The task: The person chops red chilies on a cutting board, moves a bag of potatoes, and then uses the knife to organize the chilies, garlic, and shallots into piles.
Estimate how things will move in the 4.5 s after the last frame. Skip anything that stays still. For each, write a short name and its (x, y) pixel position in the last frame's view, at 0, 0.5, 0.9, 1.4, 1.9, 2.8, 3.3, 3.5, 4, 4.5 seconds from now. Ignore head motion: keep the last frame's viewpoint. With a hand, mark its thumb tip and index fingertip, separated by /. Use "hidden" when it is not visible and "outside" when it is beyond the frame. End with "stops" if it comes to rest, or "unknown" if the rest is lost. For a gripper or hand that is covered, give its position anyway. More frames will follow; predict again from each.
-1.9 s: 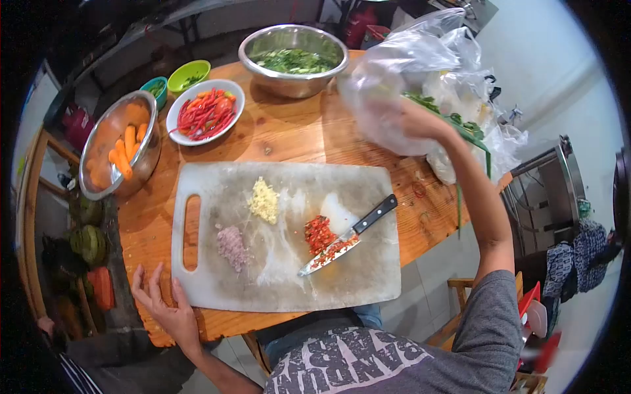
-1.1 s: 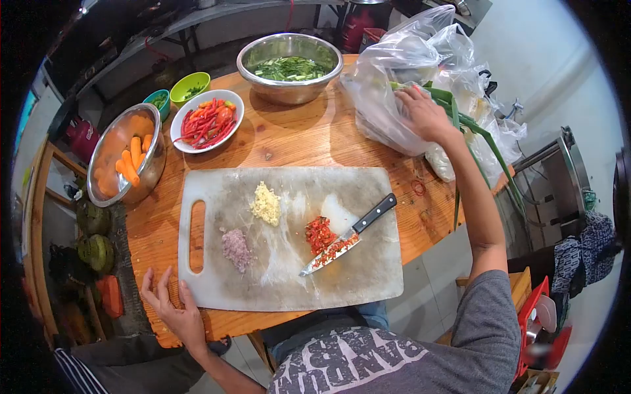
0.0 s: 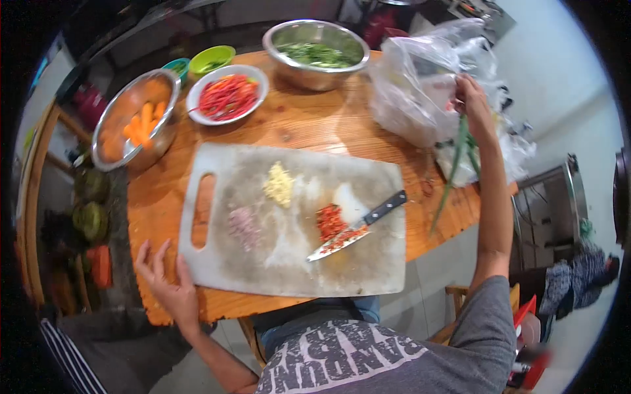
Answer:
clear plastic bag of potatoes: (444, 64) (450, 59) (445, 60) (478, 49) (184, 99) (149, 227) (153, 220) stops
left hand: (176, 258)/(166, 243) (175, 259)/(166, 244) (237, 216)/(256, 182) (101, 125)/(79, 124) (119, 152)/(133, 151) (120, 224)/(119, 189) (80, 234)/(68, 204) (223, 282)/(206, 229) (310, 318)/(328, 277) (332, 344)/(366, 321)
right hand: (457, 77)/(451, 82) (483, 46)/(472, 46) (488, 8)/(478, 9) unknown

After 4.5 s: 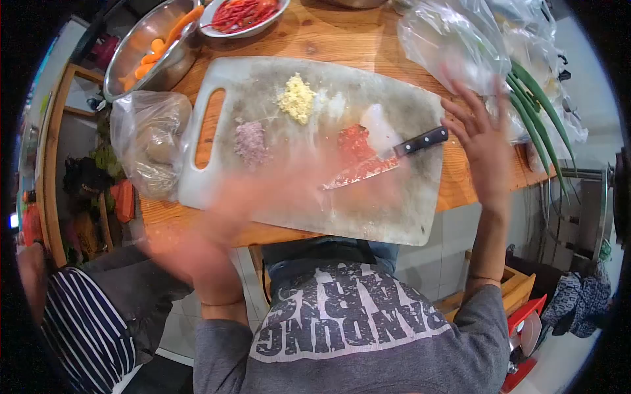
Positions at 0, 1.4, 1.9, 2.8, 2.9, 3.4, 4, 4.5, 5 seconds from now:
black-handled kitchen knife: (391, 154) (391, 154) (406, 154) (412, 171) (406, 186) (394, 154) stops
left hand: (308, 318)/(375, 283) (154, 227)/(185, 164) (183, 177)/(191, 144) (194, 197)/(191, 165) (195, 197)/(190, 163) (239, 245)/(223, 136) (425, 223)/(437, 209) (407, 191)/(413, 179) (404, 219)/(414, 204)
right hand: (472, 135)/(479, 76) (429, 166)/(415, 131) (430, 159)/(428, 143) (442, 176)/(432, 160) (432, 187)/(422, 172) (466, 217)/(469, 186) (501, 273)/(508, 256) (542, 241)/(549, 232) (585, 296)/(594, 294)

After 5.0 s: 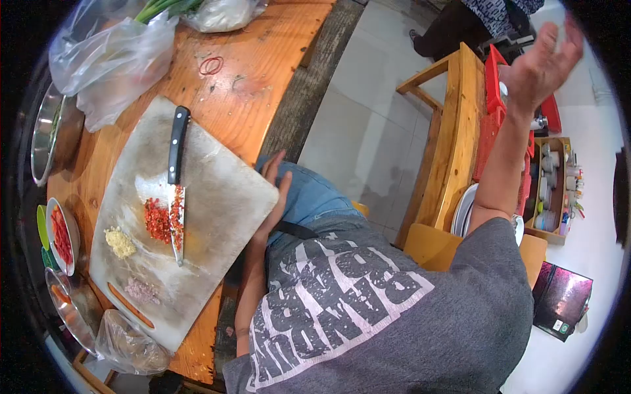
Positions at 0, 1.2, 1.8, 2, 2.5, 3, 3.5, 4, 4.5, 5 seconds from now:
black-handled kitchen knife: (175, 185) (175, 185) (175, 185) (175, 185) (175, 185) (175, 185) (175, 185) (175, 185) (175, 185) (255, 147)

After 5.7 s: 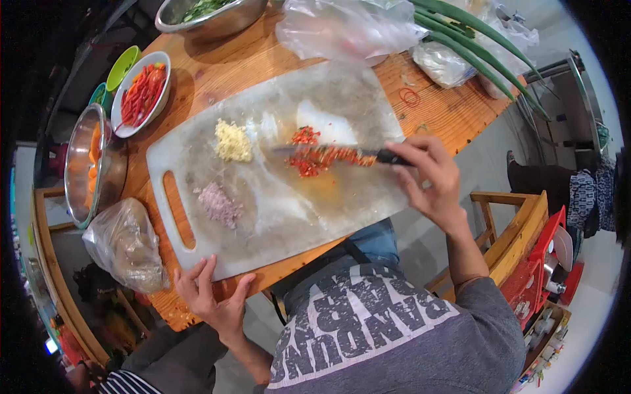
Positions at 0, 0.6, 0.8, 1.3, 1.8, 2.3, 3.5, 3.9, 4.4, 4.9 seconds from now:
black-handled kitchen knife: (367, 156) (340, 108) (330, 106) (333, 111) (340, 115) (323, 123) (354, 133) stops
left hand: (245, 274)/(210, 258) (244, 227)/(232, 207) (239, 229)/(228, 211) (237, 227)/(228, 208) (236, 228)/(229, 210) (390, 271)/(397, 242) (291, 360)/(290, 341) (389, 319)/(398, 291) (305, 367)/(279, 389) (252, 305)/(166, 338)
right hand: (395, 169)/(391, 145) (385, 115)/(367, 93) (377, 107)/(356, 90) (378, 108)/(354, 96) (380, 112)/(359, 98) (373, 119)/(357, 91) (430, 357)/(428, 348) (561, 261)/(568, 245) (539, 200)/(543, 188) (432, 232)/(429, 220)

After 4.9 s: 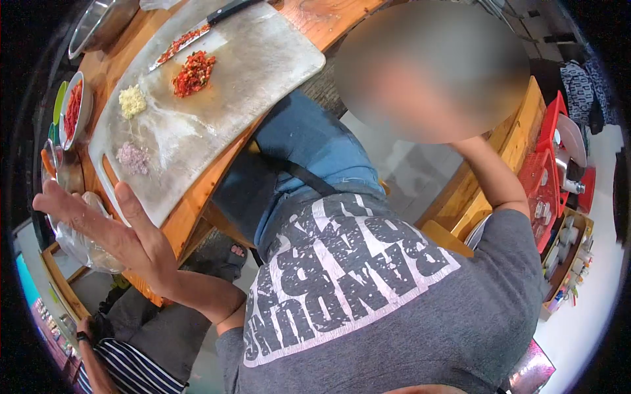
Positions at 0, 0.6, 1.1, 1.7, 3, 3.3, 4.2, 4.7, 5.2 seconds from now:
black-handled kitchen knife: (208, 24) (208, 24) (208, 24) (208, 24) (208, 24) (208, 24) (282, 34) (306, 116) (303, 118)
pile of chopped red chilies: (194, 74) (194, 74) (194, 74) (194, 74) (194, 74) (194, 74) (194, 74) (254, 107) (249, 99)
left hand: (117, 179)/(45, 197) (89, 230)/(47, 287) (124, 233)/(80, 293) (116, 257)/(85, 291) (77, 240)/(49, 261) (108, 191)/(63, 189) (161, 239)/(125, 234) (165, 232)/(131, 222) (158, 221)/(127, 204)
right hand: (371, 97)/(366, 87) (382, 24)/(377, 3) unknown

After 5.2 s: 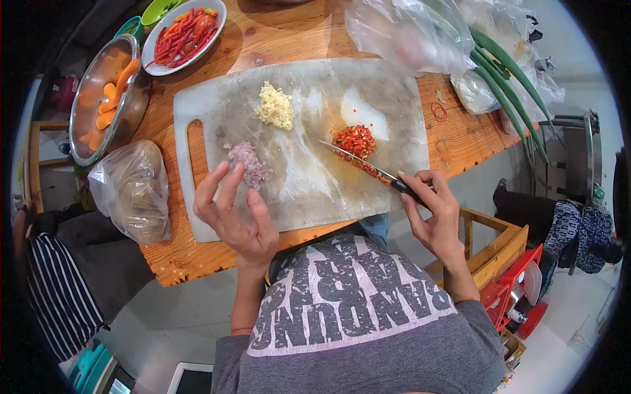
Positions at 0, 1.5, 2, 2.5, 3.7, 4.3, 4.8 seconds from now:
black-handled kitchen knife: (386, 178) (378, 147) (377, 135) (368, 149) (374, 144) (375, 137) (372, 157)
left hand: (247, 193)/(233, 164) (298, 166)/(317, 121) (290, 165)/(307, 121) (284, 171)/(301, 125) (289, 173)/(308, 128) (289, 172)/(308, 129) (285, 173)/(303, 131)
right hand: (407, 197)/(404, 170) (409, 173)/(402, 145) (410, 162)/(398, 137) (403, 172)/(389, 149) (413, 165)/(396, 145) (416, 157)/(396, 133) (408, 172)/(389, 152)

